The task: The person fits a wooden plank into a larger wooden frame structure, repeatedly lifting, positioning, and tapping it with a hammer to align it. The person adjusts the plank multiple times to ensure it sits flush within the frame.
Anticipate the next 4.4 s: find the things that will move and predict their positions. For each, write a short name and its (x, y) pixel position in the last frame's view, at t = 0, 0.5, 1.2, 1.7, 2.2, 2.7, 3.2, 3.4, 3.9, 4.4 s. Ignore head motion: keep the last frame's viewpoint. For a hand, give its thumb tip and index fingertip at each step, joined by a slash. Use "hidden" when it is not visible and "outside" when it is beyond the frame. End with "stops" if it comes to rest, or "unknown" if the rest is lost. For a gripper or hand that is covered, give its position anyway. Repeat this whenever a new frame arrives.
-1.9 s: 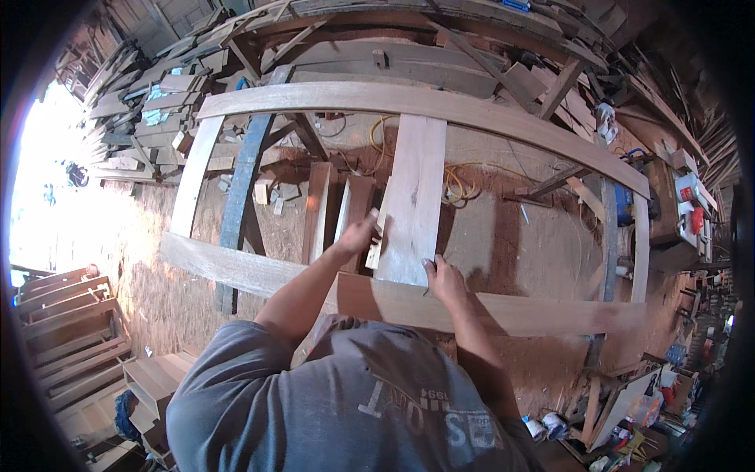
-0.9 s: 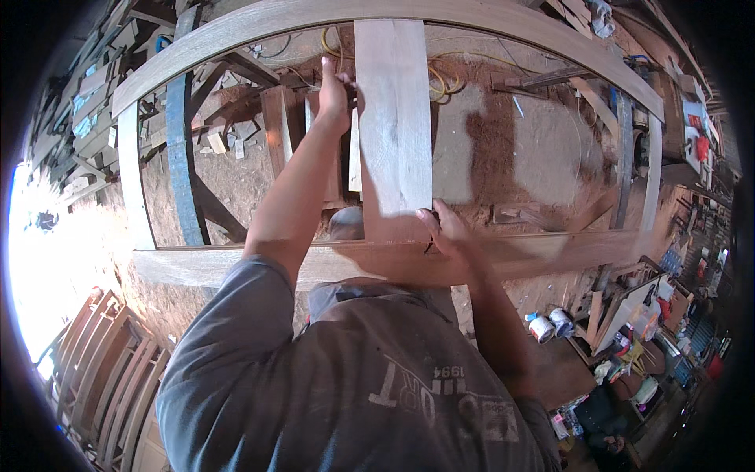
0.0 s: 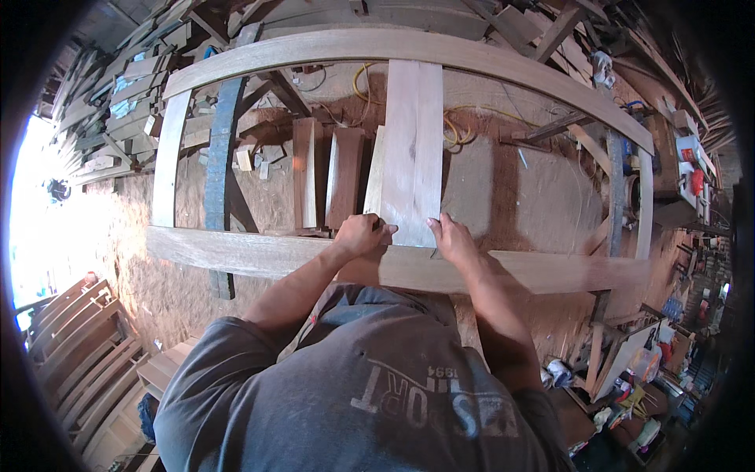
wooden door frame with cross planks: (413, 151) (425, 152) (436, 154) (436, 154) (436, 154) (436, 154) (436, 154) (436, 154) (638, 210) (636, 206)
left hand: (396, 229)/(377, 229) (393, 223)/(376, 200) (564, 281)/(565, 251) (605, 271)/(606, 249) (637, 262)/(634, 246) (635, 248)/(629, 238) (636, 249)/(630, 244) (634, 251)/(629, 249) (629, 270)/(613, 291) (625, 276)/(615, 286)
right hand: (430, 220)/(440, 221) (480, 248)/(496, 238) (507, 380)/(507, 384) (534, 376)/(534, 375) (563, 374)/(559, 378) (603, 334)/(600, 334) (631, 276)/(631, 278) (633, 259)/(631, 262) (650, 173)/(645, 169) (632, 134)/(623, 116)

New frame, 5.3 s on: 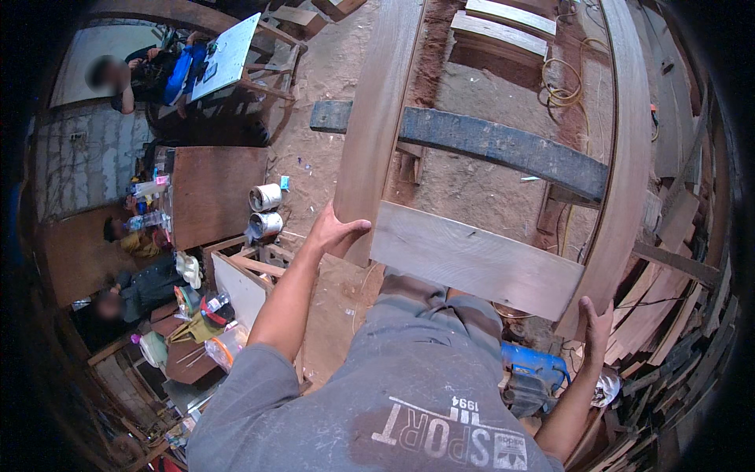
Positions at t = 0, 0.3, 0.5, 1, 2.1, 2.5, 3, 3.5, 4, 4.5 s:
left hand: (370, 225)/(350, 197) (371, 225)/(350, 197) (370, 224)/(349, 195) (370, 224)/(350, 198) (369, 226)/(340, 197) stops

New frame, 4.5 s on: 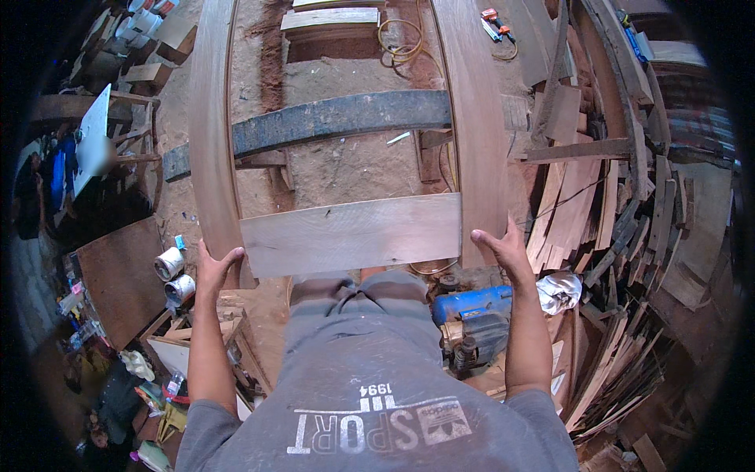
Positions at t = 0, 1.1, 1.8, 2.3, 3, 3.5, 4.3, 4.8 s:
wooden door frame with cross planks: (352, 235) (352, 236) (350, 234) (350, 233) (351, 233) (351, 232) (351, 223) (358, 205)
left hand: (242, 250)/(212, 234) (236, 243)/(209, 235) (230, 235)/(205, 239) (229, 235)/(205, 239) (230, 235)/(205, 238) (229, 233)/(206, 239) (225, 255)/(247, 244) (241, 250)/(258, 248)
right hand: (476, 233)/(496, 210) (480, 222)/(503, 214) (485, 211)/(514, 211) (485, 208)/(512, 212) (483, 209)/(513, 211) (484, 206)/(511, 208) (503, 228)/(496, 221) outside

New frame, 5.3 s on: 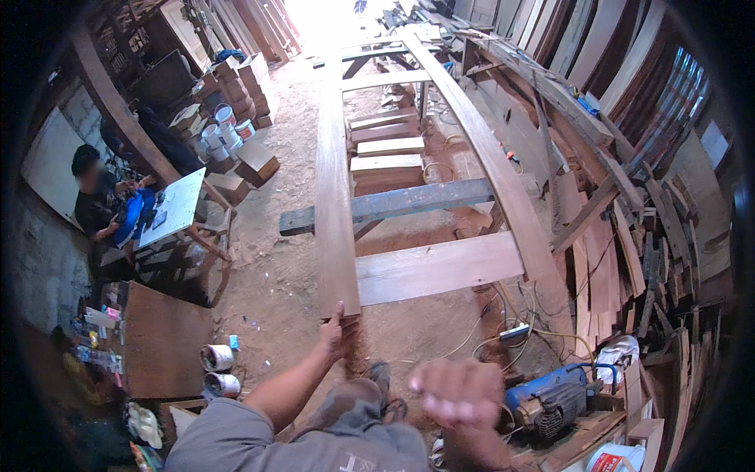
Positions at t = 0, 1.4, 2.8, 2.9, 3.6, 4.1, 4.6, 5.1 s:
wooden door frame with cross planks: (439, 268) (381, 299) (375, 312) (375, 312) (395, 303) (412, 280) (413, 291) (410, 293)
left hand: (340, 303)/(352, 312) (317, 300)/(335, 282) (314, 305)/(338, 277) (314, 305)/(338, 277) (314, 306)/(334, 284) (302, 319)/(309, 294) (304, 311)/(319, 293) (306, 307)/(321, 290)
right hand: (471, 406)/(456, 415) (395, 346)/(401, 343) (387, 361)/(392, 354) (387, 360)/(392, 354) (383, 358)/(388, 351) stops

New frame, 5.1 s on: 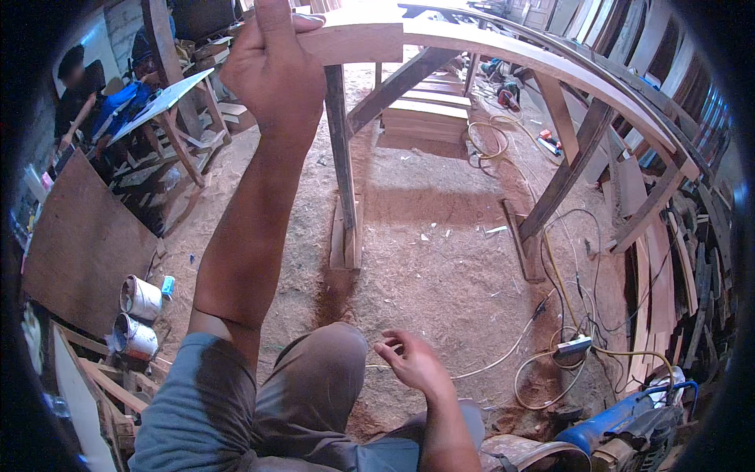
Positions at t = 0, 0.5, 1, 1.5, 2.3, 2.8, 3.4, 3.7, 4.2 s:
wooden door frame with cross planks: (537, 57) (537, 58) (485, 34) (540, 63) (441, 42) (434, 37) (441, 41) (430, 39) (467, 38)
left hand: (249, 4)/(303, 24) (269, 19)/(274, 29) (240, 24)/(245, 36) (212, 37)/(238, 40) (159, 65)/(160, 53) (204, 59)/(180, 47) (191, 53)/(177, 42) (164, 63)/(167, 46) (168, 59)/(181, 52)
right hand: (378, 346)/(389, 336) (389, 329)/(398, 322) (468, 306)/(467, 303) (518, 361)/(529, 376) (518, 362)/(534, 378) stops

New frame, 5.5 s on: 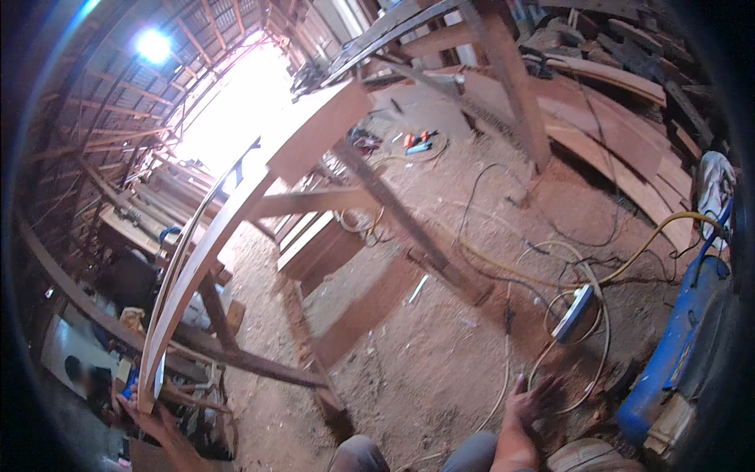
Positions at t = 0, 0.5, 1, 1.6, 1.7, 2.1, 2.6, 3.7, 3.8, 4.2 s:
wooden door frame with cross planks: (201, 260) (205, 258) (208, 278) (220, 297) (230, 308) (254, 308) (266, 324) (267, 338) stops
left hand: (127, 397)/(121, 387) (124, 390)/(138, 384) (138, 390)/(151, 389) (140, 400)/(152, 404) (145, 403)/(155, 409) (164, 411)/(159, 414) (182, 412)/(161, 402) (176, 397)/(200, 445) stops
right hand: (525, 377)/(556, 374) (539, 372)/(563, 371) (443, 403)/(461, 402) outside outside outside (360, 309)/(412, 303) (349, 184)/(393, 132) (347, 184)/(392, 130) (329, 183)/(389, 131)

